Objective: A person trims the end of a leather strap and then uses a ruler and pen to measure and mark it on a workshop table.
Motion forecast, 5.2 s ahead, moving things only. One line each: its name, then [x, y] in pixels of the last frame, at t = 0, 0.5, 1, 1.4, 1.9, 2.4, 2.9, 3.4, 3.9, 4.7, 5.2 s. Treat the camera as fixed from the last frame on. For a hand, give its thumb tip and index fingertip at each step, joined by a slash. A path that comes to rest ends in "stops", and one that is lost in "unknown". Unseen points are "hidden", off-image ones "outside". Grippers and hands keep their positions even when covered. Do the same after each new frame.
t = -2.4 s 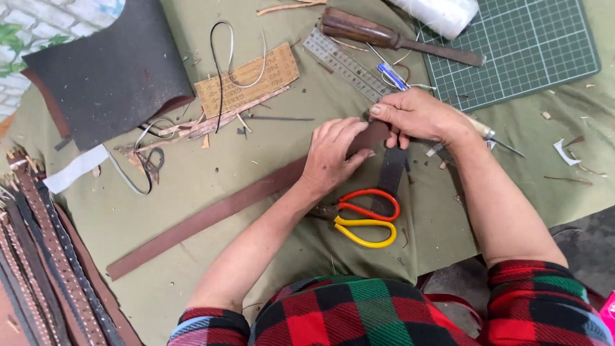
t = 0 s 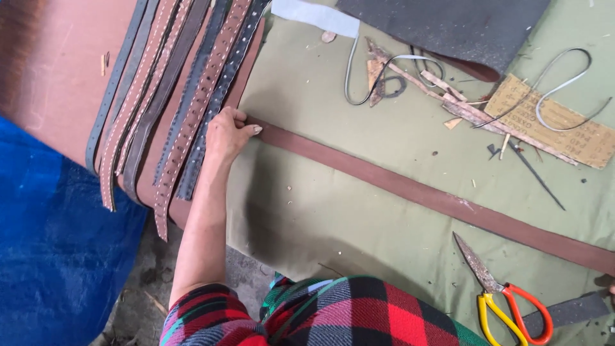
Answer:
long brown leather strap: [432, 199] [435, 196] [425, 186] [400, 178] [404, 179] [404, 178] [402, 178] [404, 175] [405, 178] [394, 173] [394, 173]
left hand: [255, 129]/[244, 119] [260, 127]/[253, 122] [253, 123]/[249, 115] [246, 115]/[234, 104] [385, 188]/[400, 173] [392, 184]/[398, 175] [391, 186]/[399, 174] [396, 184]/[397, 175] [395, 179]/[400, 175] [362, 163]/[357, 170] [368, 167]/[365, 173]

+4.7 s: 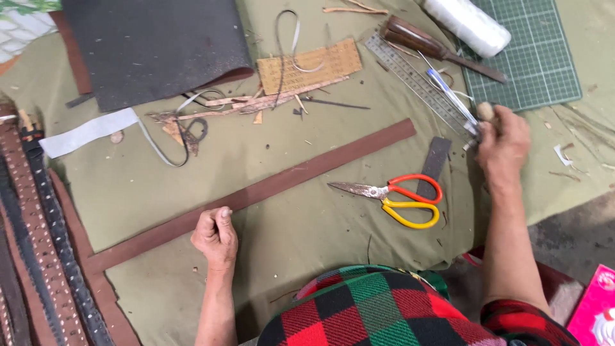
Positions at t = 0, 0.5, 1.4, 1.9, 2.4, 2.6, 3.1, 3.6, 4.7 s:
long brown leather strap: [258, 191] [258, 191] [258, 191] [253, 196] [254, 193] [269, 195] [288, 186] [281, 192] [287, 188]
left hand: [222, 209]/[227, 216] [226, 209]/[230, 215] [181, 219]/[183, 214] [162, 237]/[158, 226] [168, 233]/[161, 228] [172, 242]/[167, 241] [177, 241]/[165, 230] [138, 265]/[131, 259] [269, 216]/[267, 211]
right hand: [487, 124]/[495, 107] [440, 129]/[443, 120] [434, 117]/[434, 103] [396, 136]/[394, 119] [398, 136]/[401, 135] [417, 142]/[415, 137] [429, 130]/[432, 125] [432, 124]/[435, 115] [378, 201]/[371, 188]

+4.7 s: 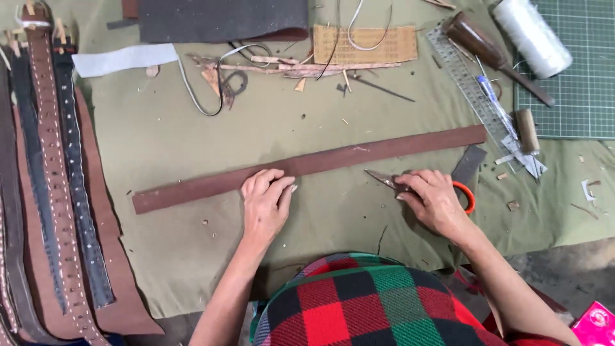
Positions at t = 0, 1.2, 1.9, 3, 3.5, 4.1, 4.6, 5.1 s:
long brown leather strap: [315, 161] [315, 161] [315, 161] [315, 161] [305, 164] [304, 167] [314, 173] [313, 168]
metal ruler: [471, 86] [471, 86] [476, 97] [255, 187] [232, 183] [255, 128] stops
blue and white pen: [497, 106] [497, 106] [508, 138] [289, 199] [260, 184] [324, 116] [540, 102] [498, 106]
left hand: [291, 185]/[291, 180] [283, 185]/[280, 182] [281, 186]/[280, 187] [161, 227]/[148, 219] [132, 220]/[127, 211] [139, 212]/[140, 204] [137, 207]/[132, 212] [131, 208]/[129, 215]
right hand: [400, 196]/[397, 181] [523, 150]/[508, 136] [511, 163]/[513, 146] [334, 192]/[315, 173] [315, 184]/[293, 163] [350, 123]/[349, 111] [519, 129]/[518, 129] [480, 131]/[482, 135]

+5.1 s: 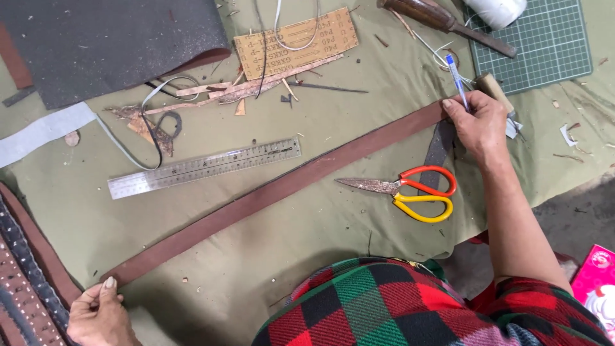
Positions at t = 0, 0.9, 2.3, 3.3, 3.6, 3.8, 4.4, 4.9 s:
long brown leather strap: [283, 185] [300, 175] [287, 186] stops
metal ruler: [205, 168] [205, 168] [205, 168] [205, 168] [205, 168] [205, 168] [211, 161] [237, 222]
blue and white pen: [457, 82] hidden outside outside [362, 9] [335, 77] [288, 130] [315, 160]
left hand: [109, 279]/[109, 286] [114, 281]/[90, 290] [206, 268]/[200, 264] [200, 261]/[193, 260] [201, 259]/[196, 257] [200, 263]/[197, 261] [196, 275]/[195, 274] [151, 301]/[137, 293]
right hand: [447, 102]/[450, 106] [446, 95]/[448, 110] outside outside [343, 12]/[343, 8] [332, 87]/[344, 86] [295, 148]/[302, 128] [322, 183]/[309, 171]

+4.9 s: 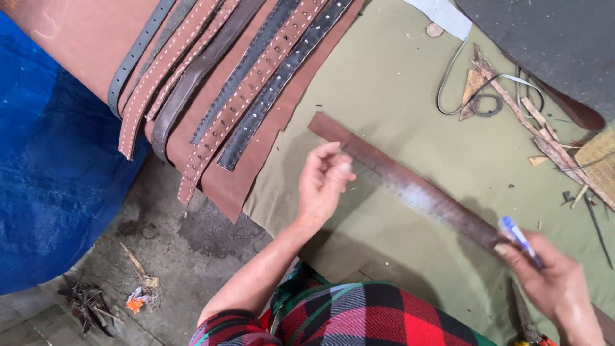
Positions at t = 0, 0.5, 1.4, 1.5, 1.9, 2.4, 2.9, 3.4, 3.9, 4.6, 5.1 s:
metal ruler: [423, 197] [387, 173] [384, 164] [384, 164] [382, 160] [385, 159] [386, 160] [386, 159] [387, 159] [389, 162] [384, 158]
blue and white pen: [521, 240] [456, 228] [446, 214] [446, 214] [442, 212] [436, 215] [439, 214] [439, 213] [438, 211] [434, 211] [429, 208]
left hand: [345, 165]/[339, 147] [317, 138]/[314, 126] [322, 135]/[319, 118] [323, 135]/[321, 119] [321, 138]/[329, 122] [328, 137]/[328, 123] [318, 133]/[317, 120] [319, 132]/[320, 119] [334, 138]/[332, 120] stops
right hand: [503, 258]/[501, 238] [455, 233]/[461, 211] [444, 225]/[447, 197] [445, 224]/[447, 197] [441, 224]/[446, 195] [442, 222]/[449, 196] [445, 217]/[449, 194] [444, 218]/[448, 194] [444, 216]/[449, 193] [444, 220]/[455, 195] [441, 222]/[451, 194]

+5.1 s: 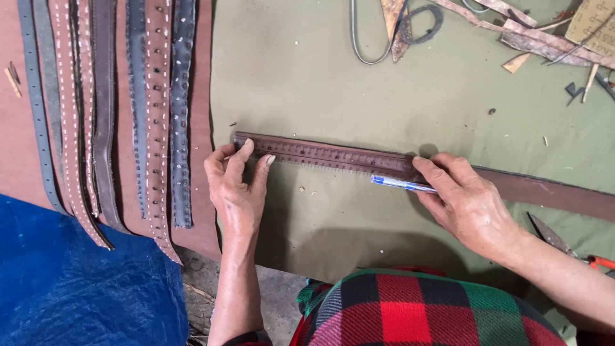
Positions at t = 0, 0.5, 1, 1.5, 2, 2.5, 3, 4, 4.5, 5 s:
metal ruler: [327, 158] [327, 157] [328, 157] [333, 158] [333, 157] [334, 157] [338, 158] stops
blue and white pen: [404, 185] [403, 182] [405, 187] [421, 173] [419, 173] [446, 174] [443, 178] [459, 166] [446, 172] [446, 174]
right hand: [423, 192]/[420, 161] [421, 191]/[419, 159] [425, 193]/[421, 161] [432, 192]/[440, 159] [431, 191]/[433, 158] [443, 189]/[454, 157] [441, 196]/[452, 162] [445, 187]/[458, 169] [441, 195]/[453, 166] [443, 192]/[453, 165]

